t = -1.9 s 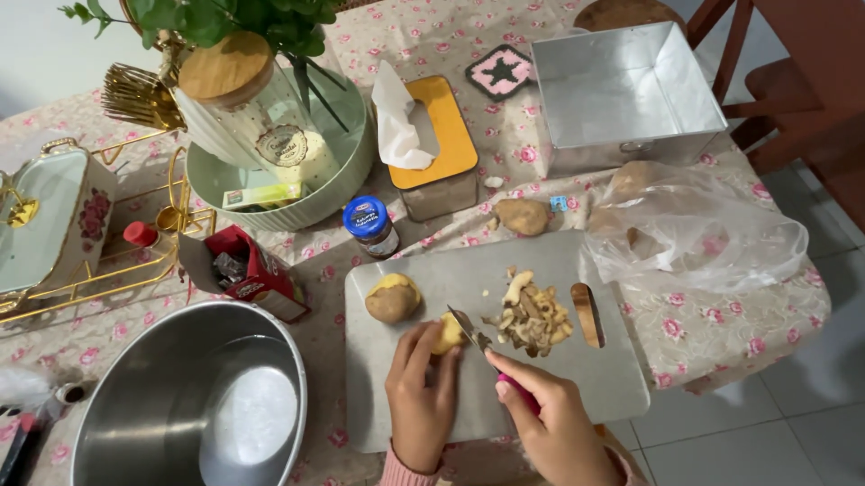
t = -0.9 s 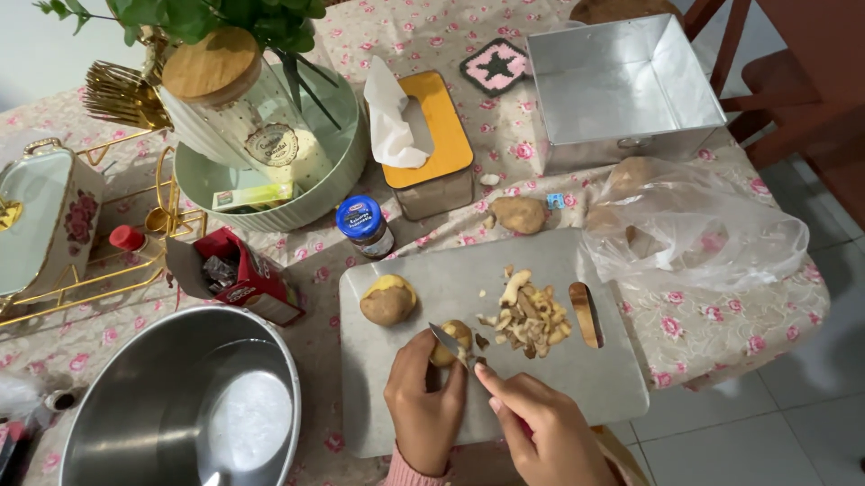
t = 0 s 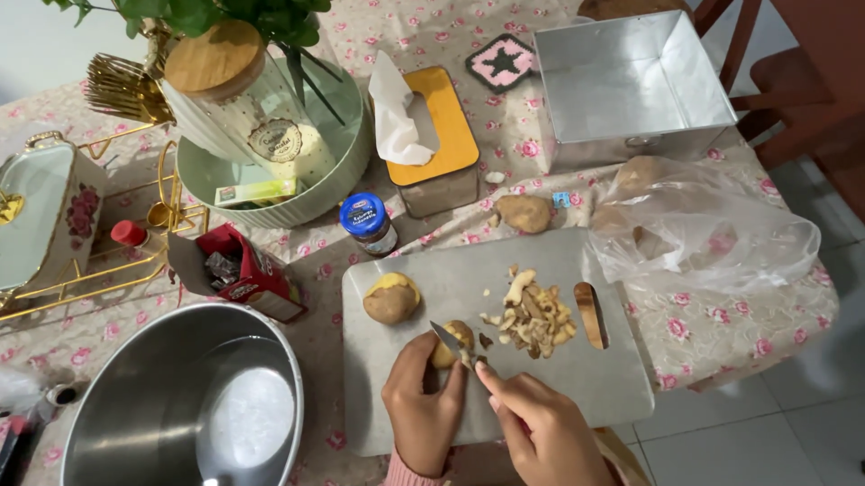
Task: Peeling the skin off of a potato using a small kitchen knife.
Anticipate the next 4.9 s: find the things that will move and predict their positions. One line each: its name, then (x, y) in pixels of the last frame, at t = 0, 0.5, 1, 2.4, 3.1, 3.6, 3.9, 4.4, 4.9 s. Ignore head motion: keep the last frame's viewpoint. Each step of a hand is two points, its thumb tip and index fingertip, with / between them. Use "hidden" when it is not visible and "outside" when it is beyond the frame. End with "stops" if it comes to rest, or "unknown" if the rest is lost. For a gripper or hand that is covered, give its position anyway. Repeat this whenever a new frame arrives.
small knife with pink handle: (477, 364) (480, 357) (488, 353) (485, 357) (480, 368) (496, 348) (487, 360) (479, 356) (480, 360)
right hand: (504, 405)/(482, 368) (496, 391)/(483, 358) (501, 386)/(490, 352) (502, 389)/(485, 351) (500, 402)/(483, 364) (509, 379)/(500, 344) (503, 394)/(488, 352) (494, 390)/(482, 354) (498, 396)/(486, 361)

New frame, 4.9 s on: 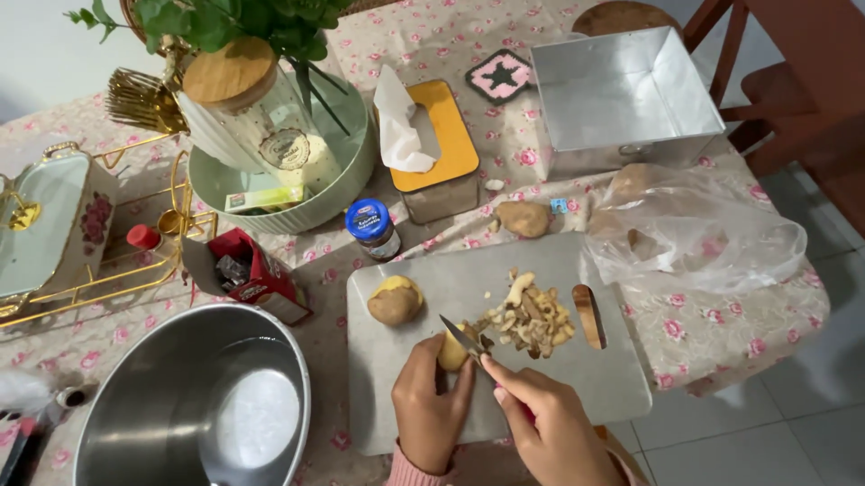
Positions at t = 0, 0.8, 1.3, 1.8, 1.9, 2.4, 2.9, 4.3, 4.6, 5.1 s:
right hand: (499, 392)/(487, 358) (502, 394)/(490, 362) (503, 390)/(489, 357) (491, 375)/(482, 343) (491, 380)/(482, 348) (499, 376)/(489, 345) (497, 387)/(487, 355) (496, 391)/(487, 356) (492, 382)/(481, 346) (503, 378)/(493, 349)

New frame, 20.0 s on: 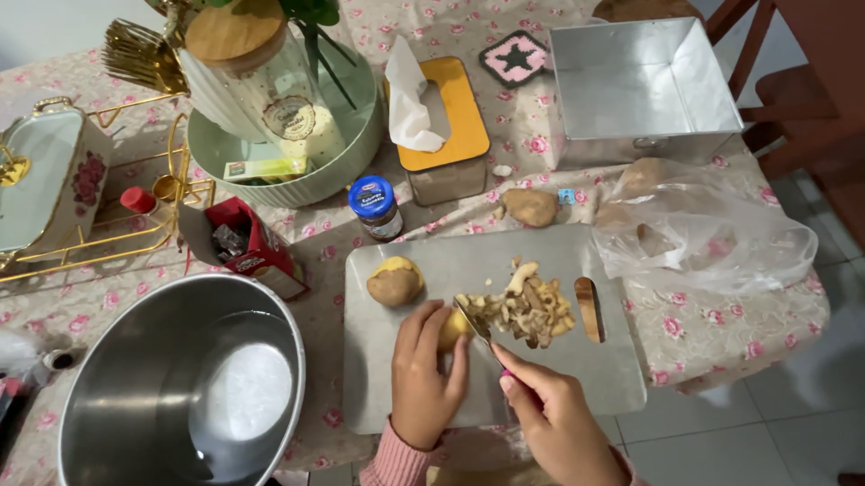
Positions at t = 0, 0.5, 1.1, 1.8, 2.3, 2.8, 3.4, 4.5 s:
small knife with pink handle: (489, 344) (488, 344) (515, 340) (501, 343) (497, 347) (492, 336) (500, 340) (476, 348)
small mostly peeled yellow potato: (454, 328) (460, 326) (460, 326) (469, 330) (469, 329) (471, 329) (471, 333) (449, 336)
left hand: (461, 338)/(446, 308) (465, 341)/(455, 314) (466, 339)/(452, 312) (477, 344)/(463, 315) (477, 343)/(465, 315) (477, 343)/(469, 317) (476, 348)/(469, 325) (457, 348)/(439, 318)
right hand: (503, 381)/(496, 346) (500, 378)/(491, 344) (524, 370)/(517, 334) (517, 381)/(503, 345) (515, 384)/(504, 353) (502, 362)/(494, 333) (511, 367)/(496, 335) (494, 390)/(481, 346)

